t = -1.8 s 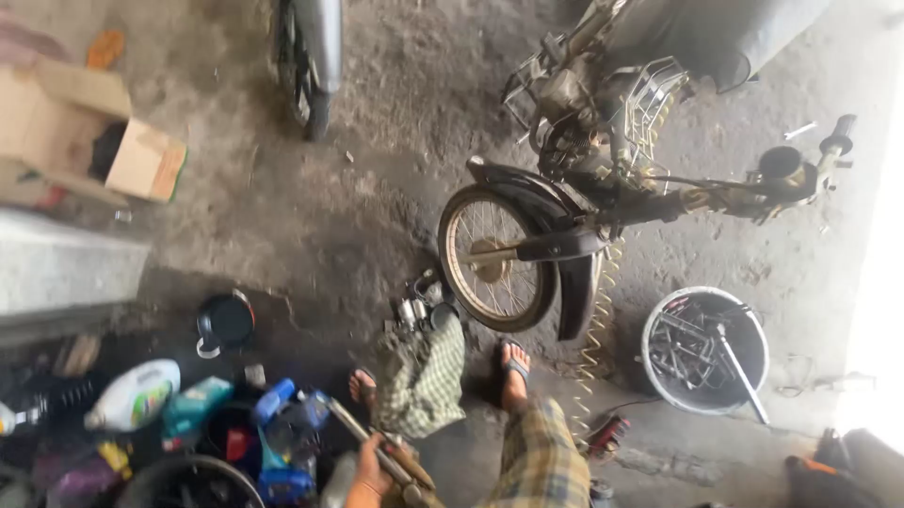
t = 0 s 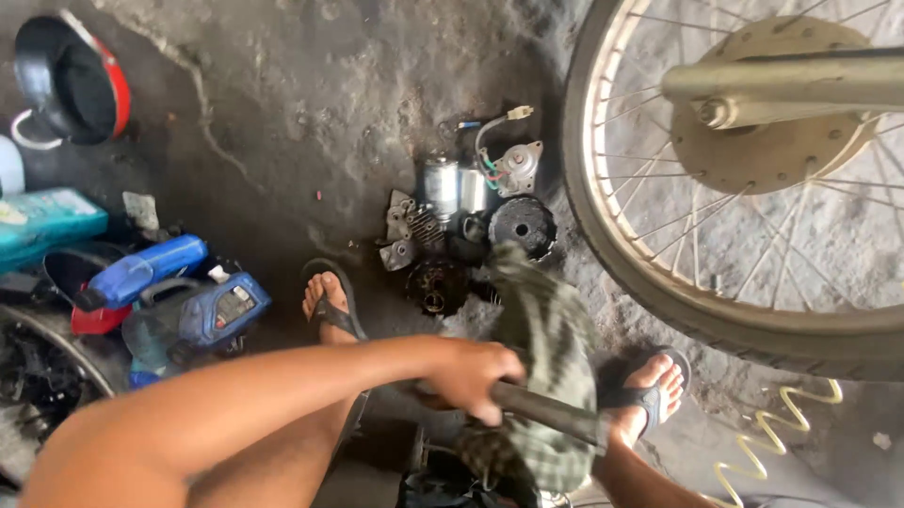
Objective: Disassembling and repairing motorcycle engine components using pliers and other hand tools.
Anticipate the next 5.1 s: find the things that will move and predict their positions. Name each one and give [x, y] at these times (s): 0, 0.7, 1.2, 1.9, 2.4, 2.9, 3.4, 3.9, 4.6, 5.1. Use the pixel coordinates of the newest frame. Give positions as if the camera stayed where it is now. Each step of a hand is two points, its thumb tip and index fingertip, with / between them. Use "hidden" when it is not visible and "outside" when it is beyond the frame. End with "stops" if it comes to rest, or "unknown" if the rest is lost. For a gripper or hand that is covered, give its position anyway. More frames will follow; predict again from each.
green checkered cloth: hidden [606, 380] [743, 466] stops
metal-handled hammer: [530, 405] [609, 394] [596, 345] [574, 342] [569, 347] stops
red-handled pliers: hidden hidden hidden [563, 335] [612, 319] [612, 325] [669, 413] [549, 375] [548, 379] [563, 355]
dark grey triangular metal engine part: [468, 240] [468, 240] [468, 240] [468, 240] [476, 229] [486, 216] [486, 222] [476, 277] [480, 294] [490, 314]
left hand: [490, 423]/[500, 405] [618, 400]/[609, 386] [610, 333]/[589, 309] [592, 325]/[592, 294] [531, 245]/[525, 245] [485, 236]/[474, 217] [488, 211]/[507, 153] [416, 229]/[497, 230] [427, 261]/[512, 253] [448, 295]/[522, 268]

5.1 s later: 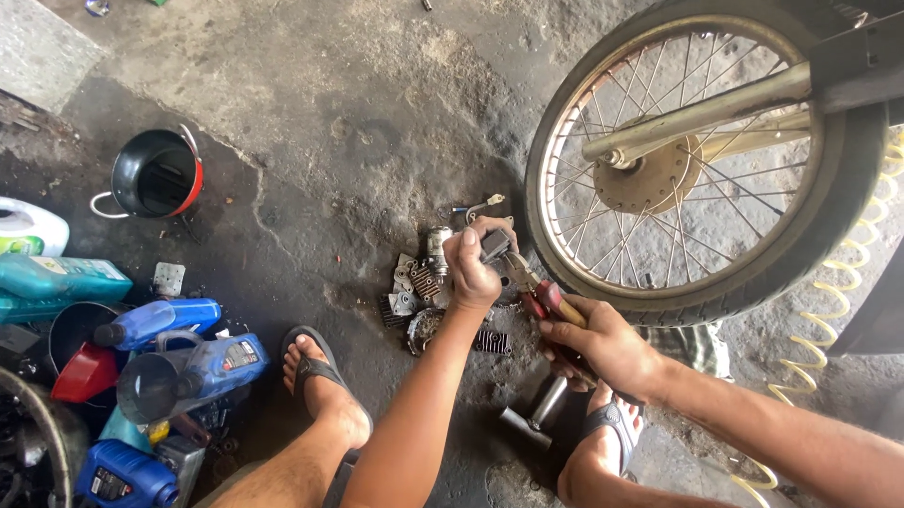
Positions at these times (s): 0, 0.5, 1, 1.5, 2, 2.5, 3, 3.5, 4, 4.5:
red-handled pliers: [544, 302] [544, 300] [546, 300] [558, 290] [513, 310] [511, 311] [506, 316] [515, 328] [519, 324] [526, 317]
dark grey triangular metal engine part: [494, 246] [496, 247] [504, 249] [484, 249] [461, 248] [467, 251] [462, 252] [460, 262] [469, 259] [482, 255]
left hand: [469, 228]/[509, 234] [470, 234]/[506, 232] [488, 231]/[509, 223] [450, 216]/[472, 234] [427, 218]/[465, 224] [430, 232]/[463, 227] [422, 234]/[459, 230] [430, 242]/[473, 248] [444, 241]/[480, 243] [461, 233]/[486, 241]
right hand: [543, 328]/[541, 327] [545, 336]/[546, 322] [553, 328]/[561, 309] [584, 318]/[584, 300] [532, 325]/[511, 327] [539, 317]/[501, 326] [527, 330]/[491, 343] [514, 373]/[518, 384] [519, 369]/[526, 373] [519, 360]/[525, 367]

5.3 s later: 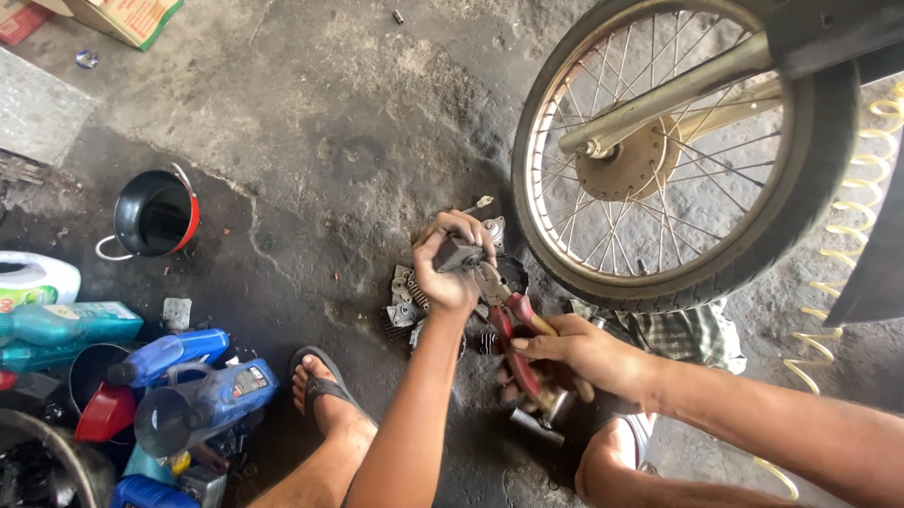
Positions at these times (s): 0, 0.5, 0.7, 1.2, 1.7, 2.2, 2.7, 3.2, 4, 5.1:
red-handled pliers: [513, 317] [515, 324] [514, 321] [518, 316] [518, 335] [530, 332] [534, 322] [534, 311] stops
dark grey triangular metal engine part: [460, 255] [465, 256] [471, 254] [470, 260] [474, 274] [485, 267] [490, 261] [488, 251] [478, 259] hidden
left hand: [441, 239]/[470, 242] [432, 226]/[468, 232] [436, 225]/[472, 232] [445, 238]/[478, 245] [439, 262]/[475, 261] [468, 255]/[492, 259] [475, 243]/[497, 254] [469, 231]/[494, 247] [451, 205]/[484, 232] [495, 231]/[502, 239]
right hand: [514, 339]/[513, 353] [519, 349]/[522, 362] [520, 340]/[508, 354] [533, 325]/[513, 347] [522, 367]/[524, 379] [528, 373]/[535, 375] [530, 361]/[541, 369] [536, 349]/[553, 359] [537, 344]/[540, 346] [534, 330]/[554, 337]

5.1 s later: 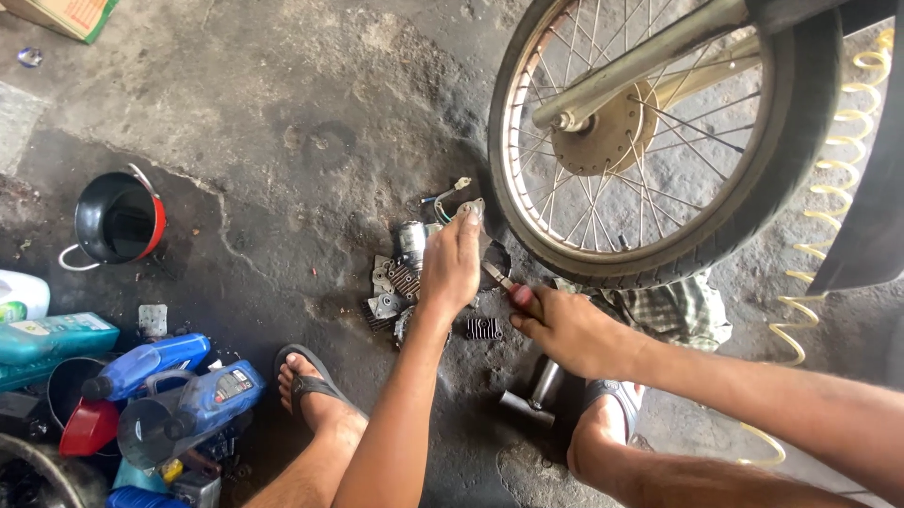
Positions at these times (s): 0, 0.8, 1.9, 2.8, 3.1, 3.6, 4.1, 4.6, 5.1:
red-handled pliers: [520, 295] [533, 322] [524, 337] [518, 321] [519, 300] [520, 289] stops
dark grey triangular metal engine part: hidden hidden [491, 278] [454, 269] [456, 248] [457, 253] [451, 256] [451, 252] [460, 255]
left hand: [467, 215]/[478, 221] [512, 252]/[509, 266] [475, 263]/[505, 269] [424, 263]/[463, 252] [436, 237]/[469, 238] [421, 223]/[461, 231] [408, 223]/[449, 231] [422, 227]/[461, 232] [444, 238]/[466, 239]
right hand: [514, 316]/[536, 322] [535, 356]/[541, 363] [531, 378]/[519, 371] [524, 334]/[515, 341] [511, 328]/[514, 305] [522, 301]/[528, 293] [530, 325]/[514, 280] [530, 317]/[523, 274] [515, 315]/[534, 289]

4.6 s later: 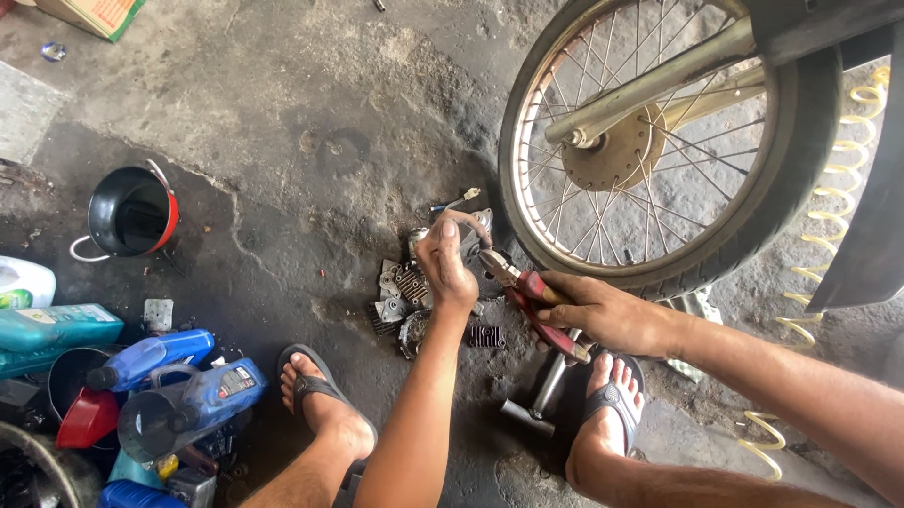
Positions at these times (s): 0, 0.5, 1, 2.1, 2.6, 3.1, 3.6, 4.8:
red-handled pliers: [531, 294] [528, 288] [517, 316] [531, 327] [534, 308] [570, 303] [556, 280] [560, 293]
dark grey triangular metal engine part: [470, 250] [479, 253] [476, 259] [414, 241] [416, 248] [381, 227] hidden hidden
left hand: [445, 224]/[480, 232] [465, 235]/[483, 239] [466, 247]/[482, 245] [390, 228]/[417, 225] [380, 220]/[413, 226] [343, 210]/[365, 210] outside [513, 253]/[519, 240]
right hand: [543, 317]/[536, 277] [529, 314]/[546, 291] [524, 356]/[532, 358] [556, 341]/[564, 343] [539, 337]/[552, 339] [579, 328]/[572, 321] [563, 298]/[553, 297] [570, 317]/[566, 314]

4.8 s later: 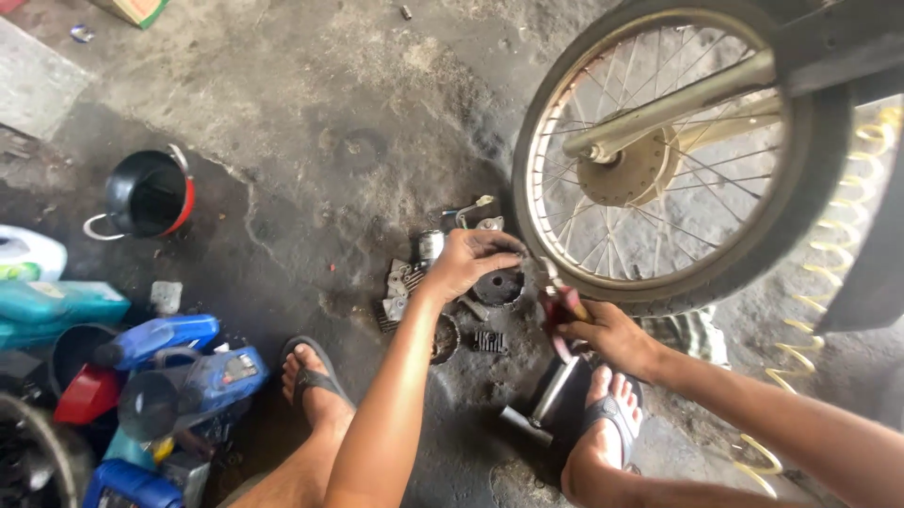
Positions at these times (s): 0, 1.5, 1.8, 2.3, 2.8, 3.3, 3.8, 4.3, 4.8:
red-handled pliers: [561, 303] [562, 327] [562, 326] [554, 318] [543, 304] [548, 295] [547, 293] [551, 293] [548, 284]
light grey triangular metal engine part: [394, 306] hidden hidden [454, 248] [504, 231] [501, 231] [495, 233] stops
left hand: [517, 258]/[524, 247] [435, 284]/[438, 280] [397, 293]/[395, 289] [438, 245]/[449, 232] [488, 213]/[525, 189] [472, 195]/[526, 211] [477, 203]/[527, 217] [480, 222]/[531, 231] [487, 214]/[522, 232]
right hand: [568, 328]/[565, 325] [564, 341]/[577, 351] [564, 344]/[578, 351] [558, 341]/[568, 349] [550, 330]/[544, 325] [557, 325]/[543, 314] [555, 323]/[545, 317] [553, 326]/[539, 323] [545, 320]/[558, 336]

